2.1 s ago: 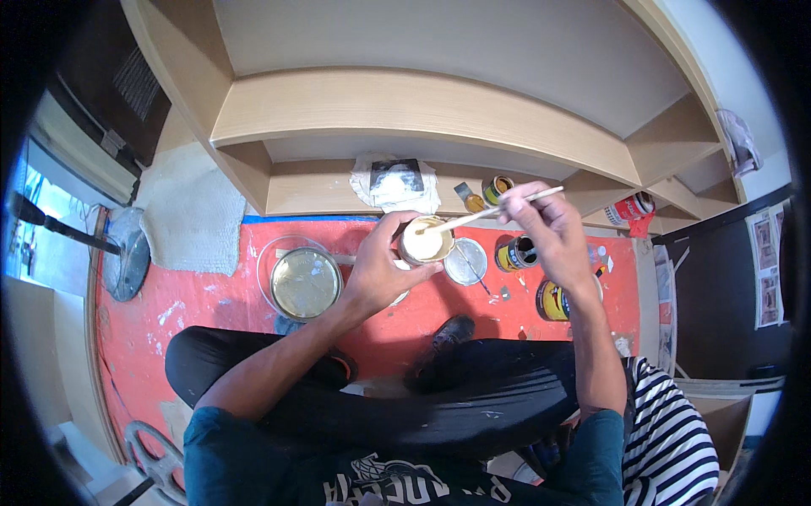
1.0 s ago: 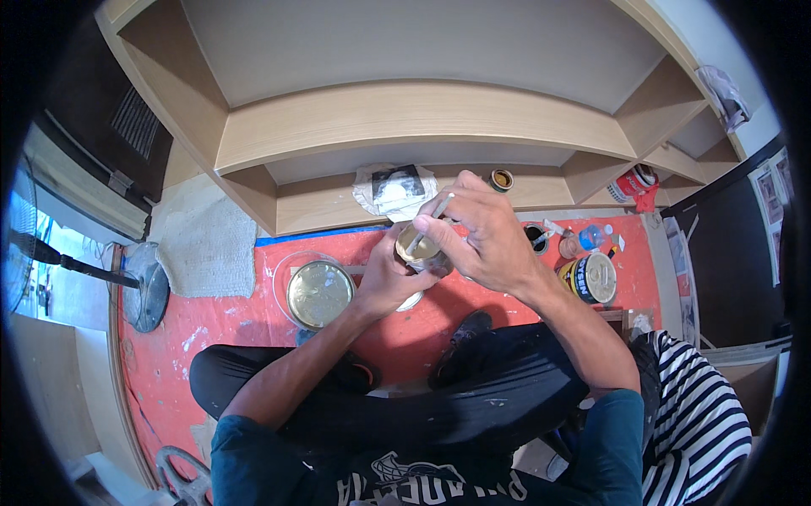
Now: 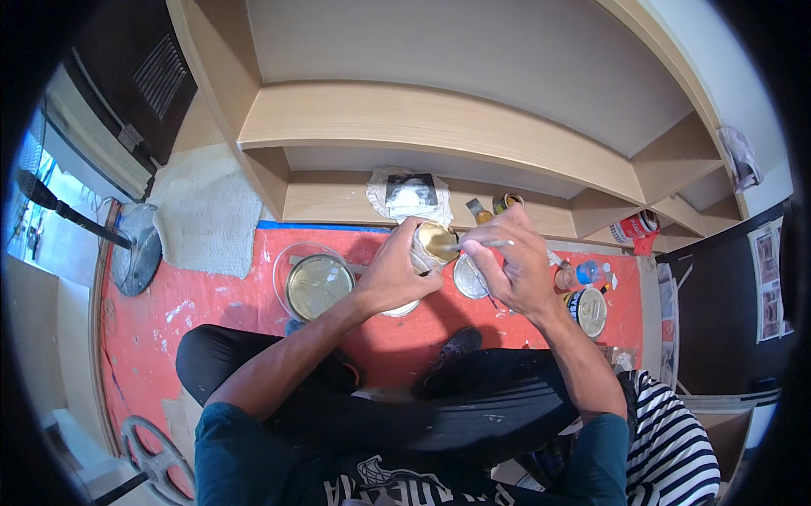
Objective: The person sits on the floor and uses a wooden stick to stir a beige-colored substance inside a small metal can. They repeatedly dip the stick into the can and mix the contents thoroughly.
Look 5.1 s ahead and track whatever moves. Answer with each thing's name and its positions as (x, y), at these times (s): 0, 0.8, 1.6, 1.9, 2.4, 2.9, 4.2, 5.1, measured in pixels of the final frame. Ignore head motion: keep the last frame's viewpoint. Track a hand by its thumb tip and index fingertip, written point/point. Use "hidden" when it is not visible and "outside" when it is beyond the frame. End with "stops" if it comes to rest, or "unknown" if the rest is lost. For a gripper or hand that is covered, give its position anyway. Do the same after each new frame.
small can of beige paste: (435, 245) (439, 245) (430, 234) (437, 237) (433, 232) (430, 233) (447, 243) (441, 229)
wooden stirring stick: (476, 244) (481, 227) (496, 211) (482, 224) (508, 213) (508, 213) (500, 217) (527, 196)
left hand: (438, 272)/(432, 227) (434, 273)/(431, 222) (437, 263)/(424, 214) (441, 263)/(430, 215) (440, 262)/(426, 212) (436, 263)/(423, 211) (447, 271)/(438, 222) (456, 254)/(426, 208)
right hand: (471, 243)/(472, 239) (466, 239)/(465, 235) (512, 205)/(510, 205) (495, 221)/(497, 215) (528, 212)/(531, 202) (526, 206)/(530, 203) (523, 195)/(519, 199) (552, 185)/(551, 186)

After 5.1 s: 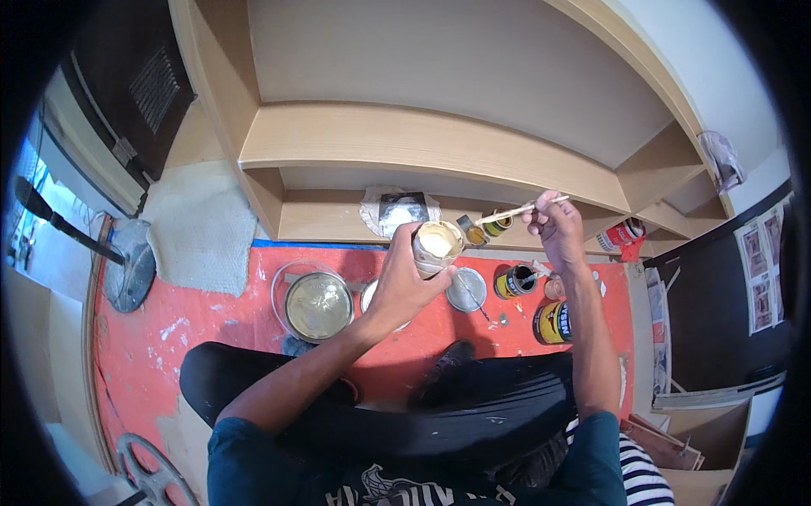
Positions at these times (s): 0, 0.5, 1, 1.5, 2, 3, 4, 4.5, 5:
wooden stirring stick: (517, 211) (465, 240) (479, 212) (504, 199) (508, 200) (477, 243) (479, 234) (475, 244) (481, 240)
right hand: (541, 200)/(539, 201) (462, 241)/(467, 230) (489, 202)/(492, 200) (521, 185)/(518, 188) (524, 179)/(520, 186) (461, 251)/(467, 244) (468, 239)/(470, 236) (464, 245)/(469, 240) (464, 247)/(468, 243)

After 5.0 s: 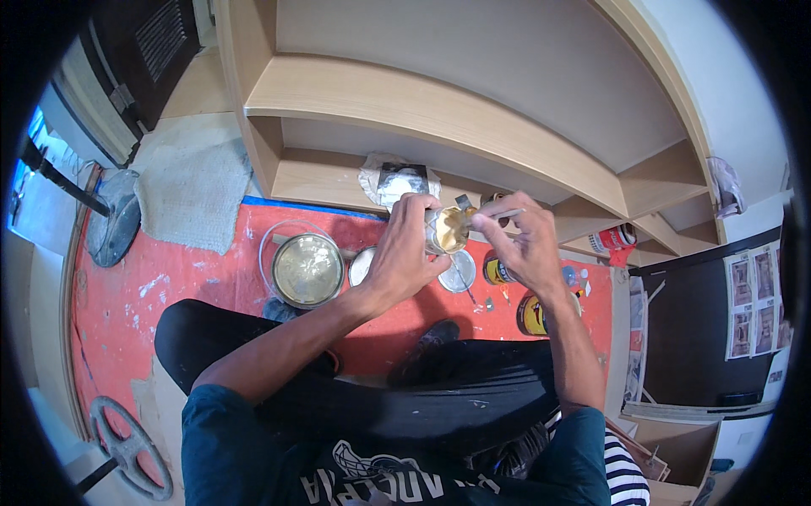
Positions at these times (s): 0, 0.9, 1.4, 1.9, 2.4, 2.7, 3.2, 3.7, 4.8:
small can of beige paste: (446, 230) (446, 223) (447, 223) (446, 228) (448, 233) (446, 232) (462, 234) (461, 228) (458, 224)
wooden stirring stick: (492, 218) (508, 201) (522, 197) (482, 224) (486, 222) (484, 225) (493, 228) (493, 220) (493, 214)
right hand: (474, 222)/(478, 219) (531, 188)/(526, 191) (540, 183)/(534, 186) (472, 228)/(473, 221) (463, 237)/(467, 225) (469, 233)/(471, 221) (483, 226)/(483, 223) (484, 220)/(486, 220) (484, 214)/(486, 217)

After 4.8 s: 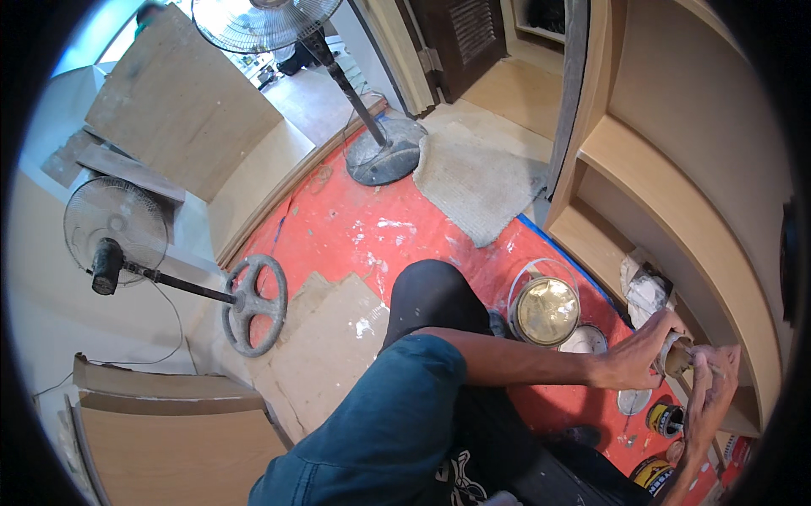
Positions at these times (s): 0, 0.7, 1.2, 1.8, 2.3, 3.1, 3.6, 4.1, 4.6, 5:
small can of beige paste: (675, 354) (668, 350) (665, 351) (665, 345) (665, 345) (666, 346) (667, 346) (665, 345) (665, 343) (664, 328)
wooden stirring stick: (703, 362) (696, 362) (694, 360) (722, 356) (717, 357) (720, 358) (710, 356) (721, 357) (719, 361) (721, 375)
left hand: (655, 377)/(675, 330) (654, 373)/(673, 323) (654, 375)/(669, 324) (654, 367)/(667, 318) (654, 369)/(667, 319) (657, 369)/(669, 320) (658, 369)/(670, 320) (658, 369)/(669, 319) (659, 367)/(670, 316) (662, 352)/(671, 301)
right hand: (699, 357)/(697, 361) (690, 354)/(689, 354) (696, 356)/(692, 357) (728, 355)/(730, 353) (726, 359)/(735, 354) (734, 354)/(734, 353) (730, 348)/(726, 355) (733, 354)/(732, 354) (728, 363)/(737, 357) (727, 384)/(729, 385)

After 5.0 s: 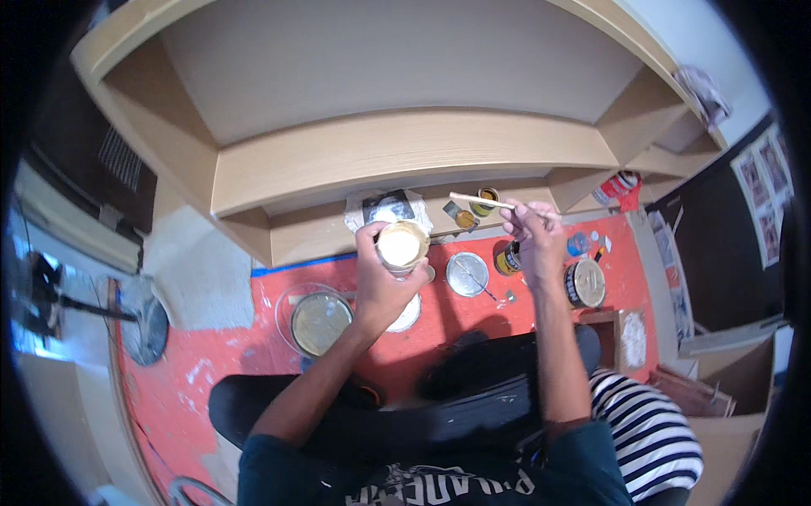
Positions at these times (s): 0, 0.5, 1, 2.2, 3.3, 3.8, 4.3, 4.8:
small can of beige paste: (402, 247) (368, 232) (355, 234) (354, 234) (349, 234) (358, 237) (341, 229) (345, 231)
wooden stirring stick: (503, 206) (493, 204) (498, 204) (493, 203) (502, 205) (515, 223) (449, 206) (439, 207)
left hand: (423, 260)/(385, 224) (393, 243)/(359, 212) (377, 245)/(349, 215) (381, 244)/(345, 215) (375, 245)/(342, 215) (381, 245)/(352, 215) (370, 238)/(335, 206) (373, 242)/(339, 210)
right hand: (517, 205)/(521, 201) (503, 208)/(506, 212) (503, 208)/(508, 213) (496, 207)/(503, 213) (504, 208)/(510, 215) (525, 216)/(523, 210) (458, 192)/(486, 169) (445, 193)/(472, 166)

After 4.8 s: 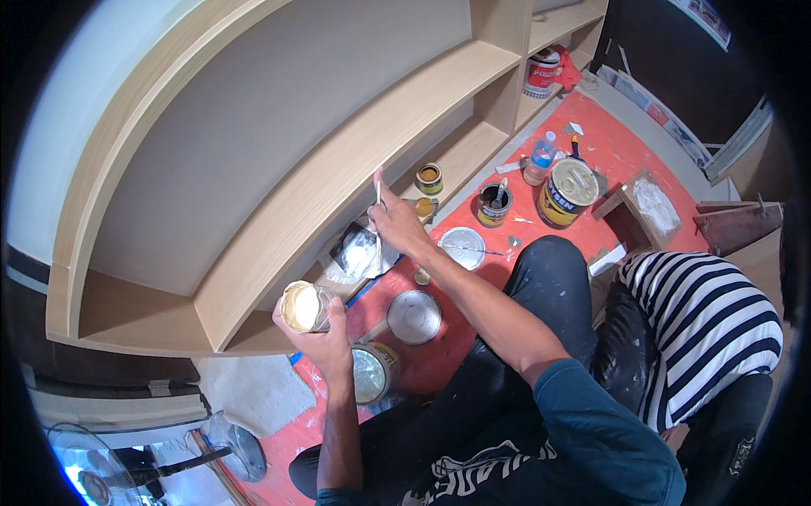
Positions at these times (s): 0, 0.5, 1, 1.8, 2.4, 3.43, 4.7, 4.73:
small can of beige paste: (307, 307) (316, 311) (363, 307) (356, 308) (353, 322) (491, 244) (502, 240) (501, 240)
wooden stirring stick: (379, 225) (412, 242) (442, 179) (413, 217) (374, 309) (512, 251) (522, 247) (521, 246)
left hand: (333, 301)/(292, 294) (351, 307)/(303, 290) (400, 307)/(356, 288) (388, 309)/(341, 292) (389, 319)/(348, 298) (500, 257)/(490, 228) (510, 253)/(502, 227) (509, 252)/(500, 226)
right hand: (373, 212)/(383, 169) (405, 219)/(392, 201) (465, 172)/(453, 145) (430, 196)/(415, 143) (494, 119)/(487, 92) (513, 211)/(506, 199) (508, 196)/(508, 195) (511, 193)/(510, 192)

